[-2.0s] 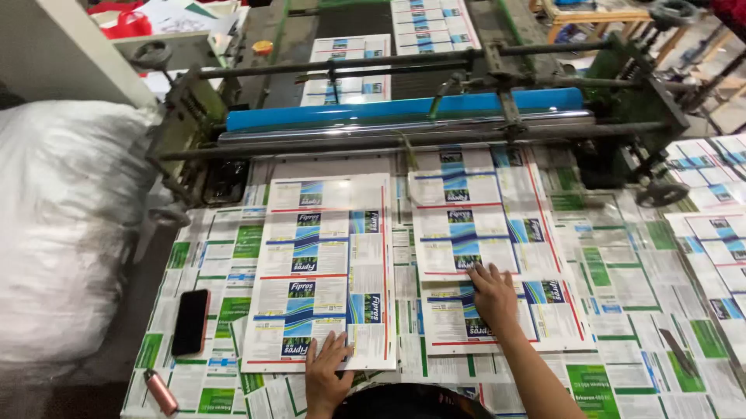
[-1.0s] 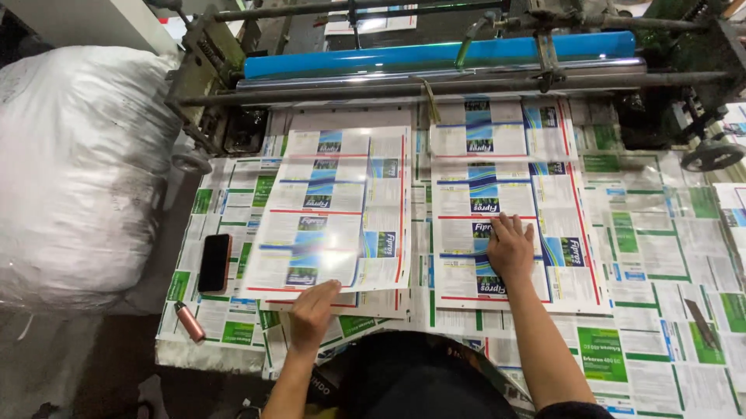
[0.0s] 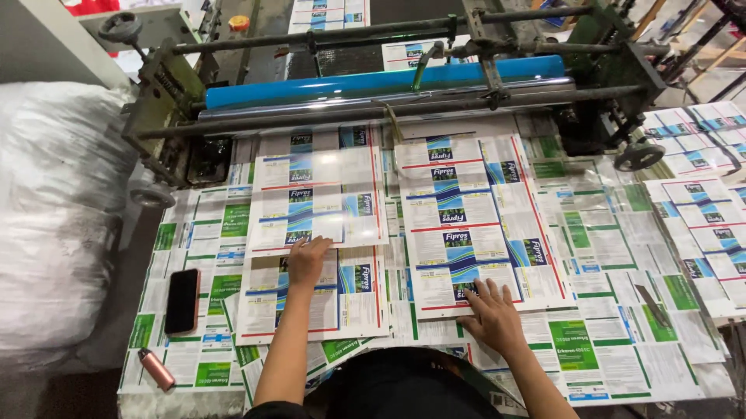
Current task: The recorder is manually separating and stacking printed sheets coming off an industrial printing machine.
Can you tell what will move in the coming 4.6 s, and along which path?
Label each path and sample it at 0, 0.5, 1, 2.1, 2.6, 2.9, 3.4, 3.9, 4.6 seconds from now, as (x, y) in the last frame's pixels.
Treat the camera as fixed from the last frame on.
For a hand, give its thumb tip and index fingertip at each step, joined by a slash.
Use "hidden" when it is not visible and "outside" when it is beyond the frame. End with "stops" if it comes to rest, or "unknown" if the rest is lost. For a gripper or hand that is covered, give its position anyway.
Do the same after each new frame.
printed Fipros sheet: (315, 184) (330, 51) (330, 51) (330, 51) (330, 51) (330, 51) (330, 51) hidden hidden
printed Fipros sheet: (480, 221) (491, 214) (481, 191) (467, 177) (464, 166) (463, 162) (460, 140) stops
printed Fipros sheet: (321, 291) (321, 291) (321, 291) (318, 225) (320, 234) (320, 236) (313, 227) (322, 209) (314, 202)
left hand: (322, 246)/(329, 240) (344, 323)/(333, 305) (338, 331)/(337, 318) (337, 327)/(335, 317) (337, 329)/(335, 320) (333, 323)/(333, 321) (316, 302)/(326, 292) (338, 289)/(346, 282) (341, 254)/(344, 249)
right hand: (461, 317)/(467, 288) (463, 309)/(464, 291) (491, 278)/(486, 271) (465, 271)/(450, 253) (461, 252)/(448, 234) (462, 253)/(450, 233) (462, 249)/(456, 236) (463, 249)/(458, 237) (471, 312)/(468, 278)

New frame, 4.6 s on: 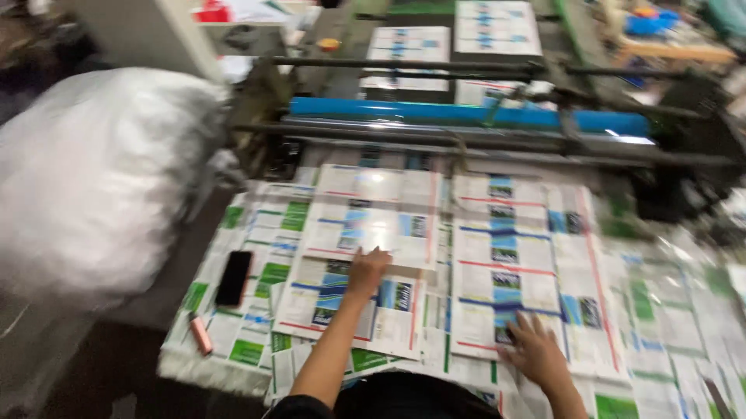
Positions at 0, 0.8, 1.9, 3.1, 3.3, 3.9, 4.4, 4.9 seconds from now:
printed Fipros sheet: (373, 209) (431, 14) (431, 14) (431, 14) (431, 14) hidden hidden hidden
printed Fipros sheet: (527, 268) (520, 262) (556, 213) (540, 191) (524, 76) stops
printed Fipros sheet: (350, 305) (350, 305) (350, 305) (376, 246) (376, 247) (383, 231) (385, 203) (380, 193)
left hand: (385, 265)/(388, 261) (374, 357)/(370, 327) (376, 345)/(373, 324) (367, 334)/(369, 324) (361, 322)/(362, 313) (379, 318)/(387, 310) (386, 274)/(395, 268) (390, 281)/(389, 266)
right hand: (504, 356)/(507, 320) (530, 333)/(531, 332) (512, 338)/(501, 312) (510, 296)/(505, 273) (509, 296)/(503, 273) (515, 294)/(510, 273) (514, 292)/(509, 272) (494, 309)/(503, 286)

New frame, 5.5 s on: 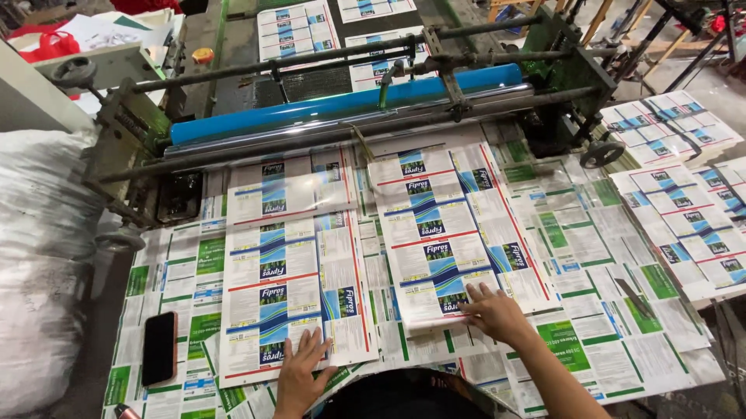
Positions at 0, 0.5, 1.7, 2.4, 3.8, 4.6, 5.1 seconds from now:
printed Fipros sheet: (460, 230) (457, 221) (449, 191) (393, 72) (393, 72) (393, 72) hidden
printed Fipros sheet: (296, 291) (296, 291) (297, 270) (297, 271) (294, 222) (290, 185) (290, 185)
printed Fipros sheet: hidden hidden (476, 265) (476, 265) (476, 265) (455, 216) (443, 226)
left hand: (336, 367)/(330, 336) (333, 361)/(329, 340) (335, 360)/(330, 342) (311, 337)/(311, 339) (316, 281)/(325, 272) (327, 380)/(319, 358) (317, 368)/(317, 355)
right hand: (468, 324)/(458, 301) (481, 318)/(468, 307) (459, 268)/(443, 252) (455, 261)/(442, 242) (461, 336)/(458, 294) (486, 282)/(478, 277) (464, 331)/(452, 312)

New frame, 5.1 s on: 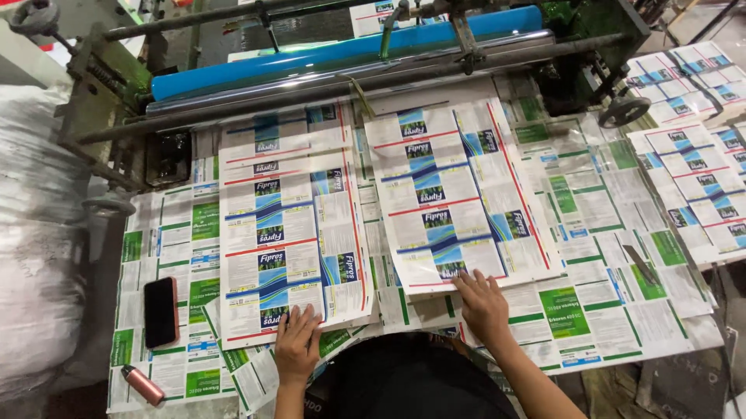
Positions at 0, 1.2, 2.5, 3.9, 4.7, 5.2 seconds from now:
printed Fipros sheet: (457, 192) (457, 137) (432, 95) hidden hidden hidden
printed Fipros sheet: (291, 244) (295, 234) (293, 190) outside stops
printed Fipros sheet: hidden (483, 248) (483, 248) (485, 200) (456, 177) (452, 160)
printed Fipros sheet: hidden hidden (309, 299) (309, 299) (290, 236) (289, 236)
left hand: (320, 326)/(319, 314) (320, 320)/(320, 311) (312, 259)/(322, 251) (332, 319)/(330, 304) (325, 314)/(325, 312) (325, 314)/(325, 312)
right hand: (468, 295)/(456, 277) (458, 228)/(447, 206) (464, 271)/(467, 251) (491, 268)/(476, 260) (464, 272)/(452, 251) (460, 245)/(448, 229)

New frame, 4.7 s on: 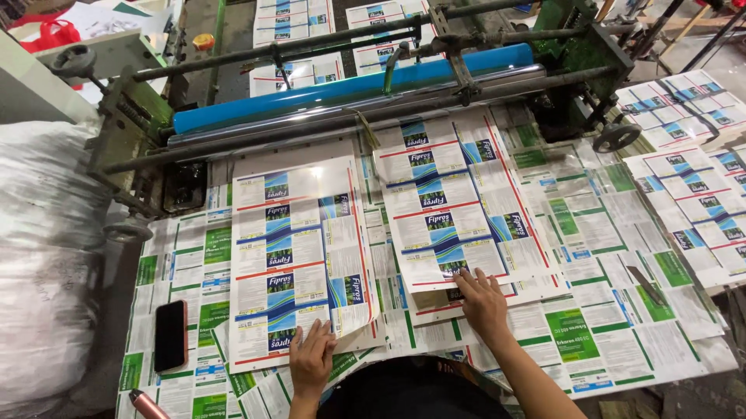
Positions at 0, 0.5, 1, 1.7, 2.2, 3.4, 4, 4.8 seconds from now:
printed Fipros sheet: (457, 198) (453, 183) (453, 171) (441, 143) (441, 143) (441, 143) (441, 143) hidden
printed Fipros sheet: (298, 258) (298, 258) (301, 260) (303, 257) (298, 246) (296, 173) stops
printed Fipros sheet: hidden hidden (480, 253) (480, 253) (480, 253) (480, 253) (470, 206) (459, 198)
printed Fipros sheet: hidden hidden hidden hidden hidden (305, 288) (299, 275) (301, 255)
left hand: (333, 337)/(332, 336) (332, 337)/(332, 336) (335, 338)/(334, 337) (308, 346)/(317, 336) (304, 332)/(312, 318) (333, 335)/(327, 312) (326, 343)/(325, 328) (328, 342)/(328, 328)
right hand: (469, 293)/(456, 272) (464, 266)/(451, 251) (459, 249)/(447, 228) (456, 249)/(448, 232) (457, 251)/(450, 235) (464, 315)/(461, 275) (472, 282)/(471, 284) (485, 267)/(487, 266)

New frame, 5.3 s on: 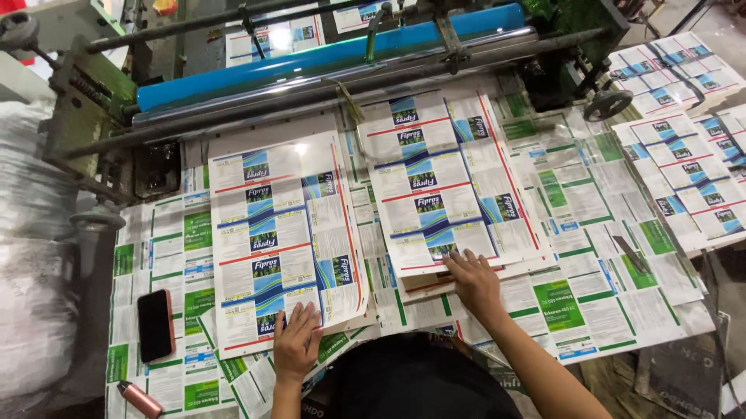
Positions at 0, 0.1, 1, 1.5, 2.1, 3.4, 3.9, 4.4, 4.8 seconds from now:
printed Fipros sheet: (445, 177) (443, 167) (431, 135) (430, 116) (430, 116) hidden hidden hidden hidden
printed Fipros sheet: (286, 239) (285, 241) (283, 240) (280, 231) (273, 204) (267, 144) stops
printed Fipros sheet: hidden hidden (458, 234) (458, 234) (458, 234) (457, 203) (444, 180) (443, 161) (439, 146)
left hand: (320, 325)/(318, 312) (320, 327)/(318, 313) (298, 300)/(292, 305) (304, 318)/(313, 305) (298, 268)/(308, 259) (323, 335)/(316, 319) stops
right hand: (460, 272)/(446, 255) (457, 261)/(442, 242) (453, 226)/(441, 209) (450, 223)/(446, 210) (448, 250)/(447, 238) (472, 258)/(472, 256) (468, 274)/(448, 259) (455, 242)/(436, 223) (449, 224)/(434, 204)

